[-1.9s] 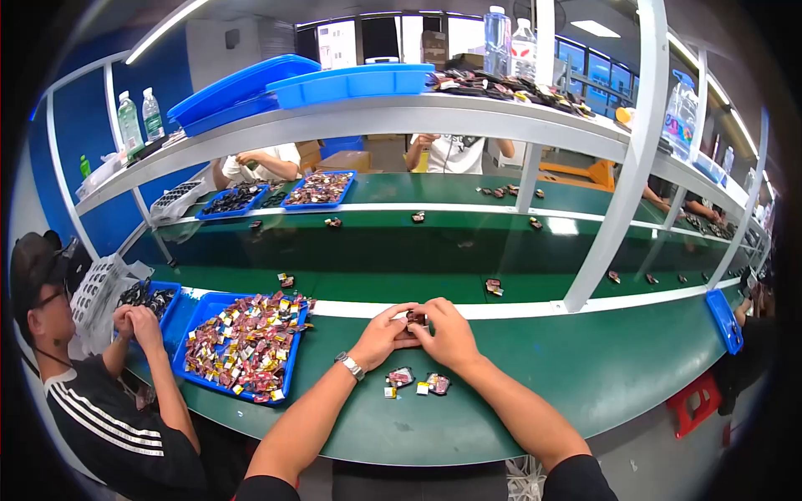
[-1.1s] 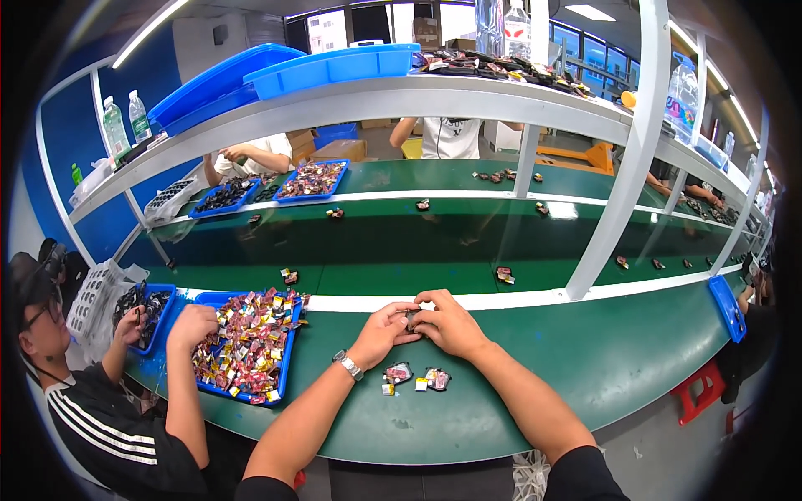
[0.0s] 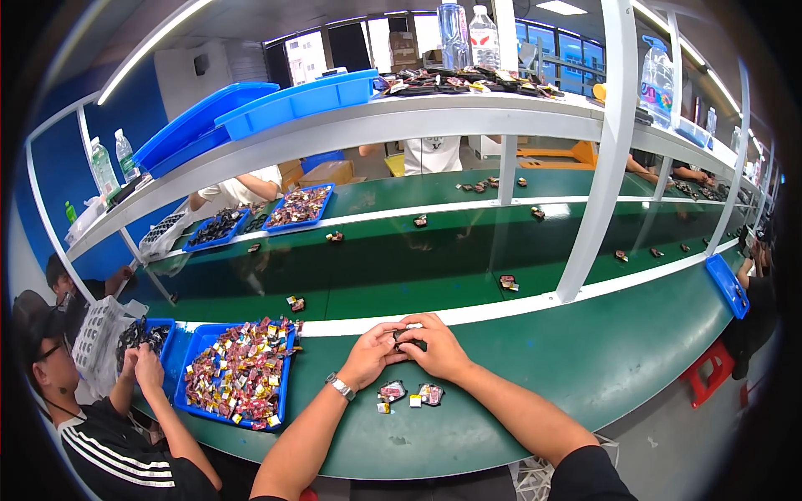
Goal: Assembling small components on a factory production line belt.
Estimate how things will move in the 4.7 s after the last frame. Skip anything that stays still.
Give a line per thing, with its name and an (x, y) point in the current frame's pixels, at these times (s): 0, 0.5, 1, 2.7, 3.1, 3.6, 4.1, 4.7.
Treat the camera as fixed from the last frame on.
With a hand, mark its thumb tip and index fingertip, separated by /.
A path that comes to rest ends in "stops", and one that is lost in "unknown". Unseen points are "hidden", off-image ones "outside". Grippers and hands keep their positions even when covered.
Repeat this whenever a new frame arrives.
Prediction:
small black casing with red circuit board and battery: (403, 337) (404, 334) (399, 333) hidden (438, 289) stops
small black casing with red circuit board and battery: (297, 303) (297, 303) (297, 303) (297, 303) (318, 309) (389, 351) stops
left hand: (394, 338)/(403, 327) (394, 338)/(402, 328) (391, 338)/(397, 326) (346, 314)/(348, 313) (331, 312)/(332, 313) (394, 333)/(406, 323) (394, 337)/(401, 323) (398, 342)/(405, 327)
right hand: (404, 347)/(403, 342) (402, 347)/(396, 339) (402, 347)/(394, 339) (396, 294)/(403, 281) (348, 309)/(354, 287) (412, 343)/(402, 320) (407, 341)/(408, 336) (410, 345)/(409, 340)

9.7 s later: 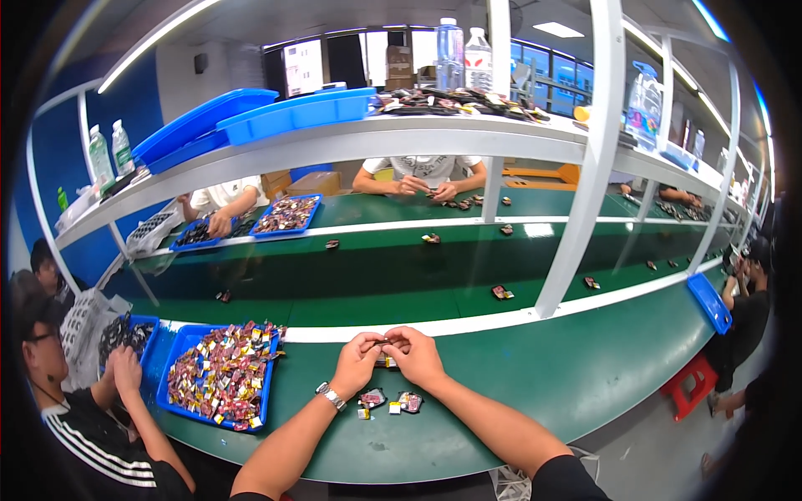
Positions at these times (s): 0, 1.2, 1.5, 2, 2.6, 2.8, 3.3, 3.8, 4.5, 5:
small black casing with red circuit board and battery: (386, 347) (512, 288) stops
small black casing with red circuit board and battery: (409, 402) (404, 377) (388, 356) (389, 349) (388, 354) (388, 351) (386, 350) (388, 351) (392, 347) (378, 343)
right hand: (386, 346)/(388, 337) (413, 390)/(406, 357) (399, 362)/(386, 340) (398, 357)/(397, 351) (394, 364)/(393, 360) (392, 360)/(392, 356) (388, 360)/(385, 354) (390, 360)/(387, 354) (389, 360)/(385, 350) (382, 354)/(376, 346)

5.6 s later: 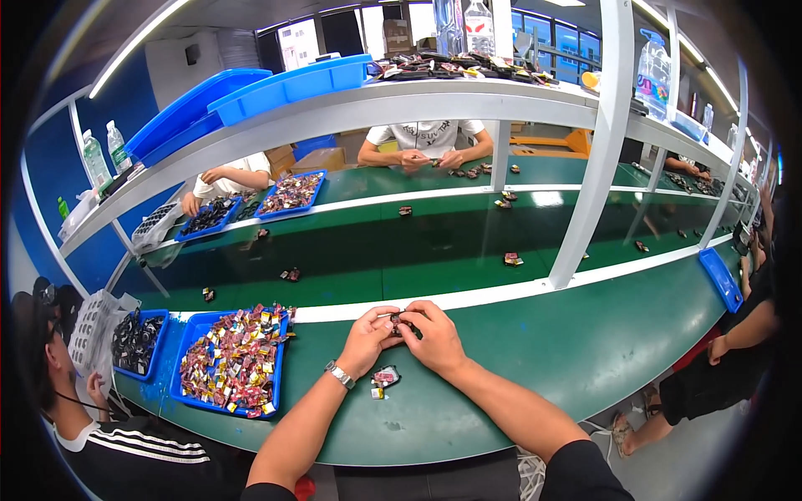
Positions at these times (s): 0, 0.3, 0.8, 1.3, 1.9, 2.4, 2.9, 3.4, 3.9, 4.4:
small black casing with red circuit board and battery: (399, 326) (403, 331) (414, 327) (410, 325) (410, 322) (412, 293) (505, 275) stops
small black casing with red circuit board and battery: (385, 378) (385, 378) (385, 378) (385, 378) (385, 378) (385, 378) (385, 378) (400, 336) (403, 323) (403, 324)
left hand: (392, 323)/(396, 310) (396, 322)/(400, 313) (396, 322)/(399, 313) (395, 328)/(399, 311) (395, 329)/(400, 313) (381, 312)/(382, 294) (371, 305)/(374, 298) (383, 317)/(393, 323) (378, 314)/(387, 303) (383, 333)/(384, 308)
right hand: (403, 327)/(404, 318) (407, 324)/(408, 317) (406, 323)/(407, 317) (410, 321)/(410, 316) (407, 330)/(405, 321) (418, 290)/(417, 281) (394, 386)/(381, 346) (401, 337)/(390, 305) (395, 333)/(392, 323) (393, 334)/(391, 331)

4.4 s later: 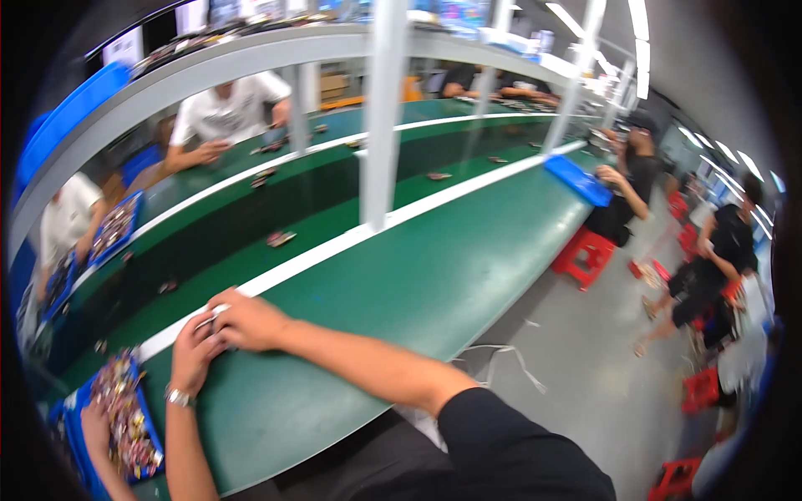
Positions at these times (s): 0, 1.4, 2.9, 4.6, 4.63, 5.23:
small black casing with red circuit board and battery: (218, 326) (217, 331) (207, 326) (212, 326) (210, 327) (247, 237)
left hand: (216, 338)/(213, 312) (225, 328)/(226, 311) (218, 325)/(217, 312) (225, 321)/(225, 305) (223, 320)/(223, 304) (218, 313)/(218, 300)
right hand: (225, 336)/(224, 334) (233, 329)/(229, 323) (229, 330)/(221, 323) (228, 323)/(228, 316) (227, 323)/(227, 315) (248, 247)/(258, 223)

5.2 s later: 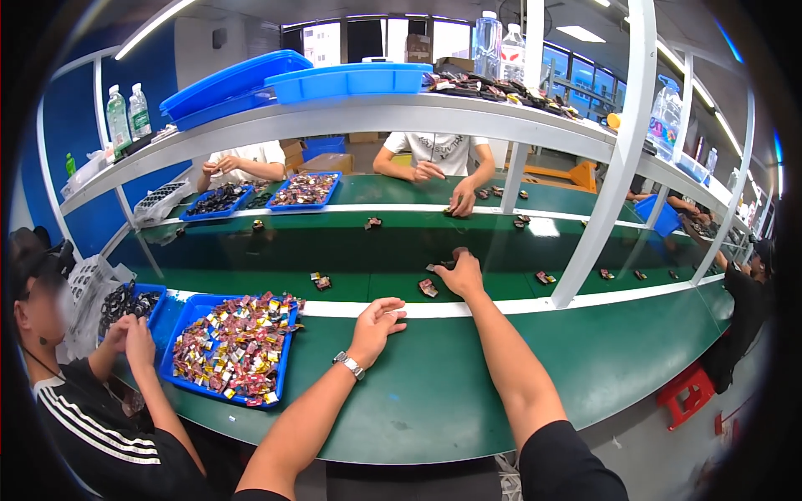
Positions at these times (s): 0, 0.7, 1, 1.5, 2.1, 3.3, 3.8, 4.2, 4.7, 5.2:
small black casing with red circuit board and battery: (447, 263) (539, 277) stops
small black casing with red circuit board and battery: (429, 288) (406, 338) (403, 326) (407, 327) (405, 324) (409, 324) (411, 322) (412, 317) (408, 319) (405, 320)
left hand: (394, 313)/(397, 303) (395, 316)/(411, 321) (391, 318)/(402, 309) (391, 320)/(401, 312) stops
right hand: (433, 271)/(448, 255) (415, 342)/(401, 305) (410, 338)/(403, 322) (408, 337)/(413, 328) (407, 335)/(411, 328) (400, 334)/(398, 326) (402, 333)/(399, 323) (403, 333)/(399, 322) (405, 326)/(407, 321) (403, 325)/(409, 324)

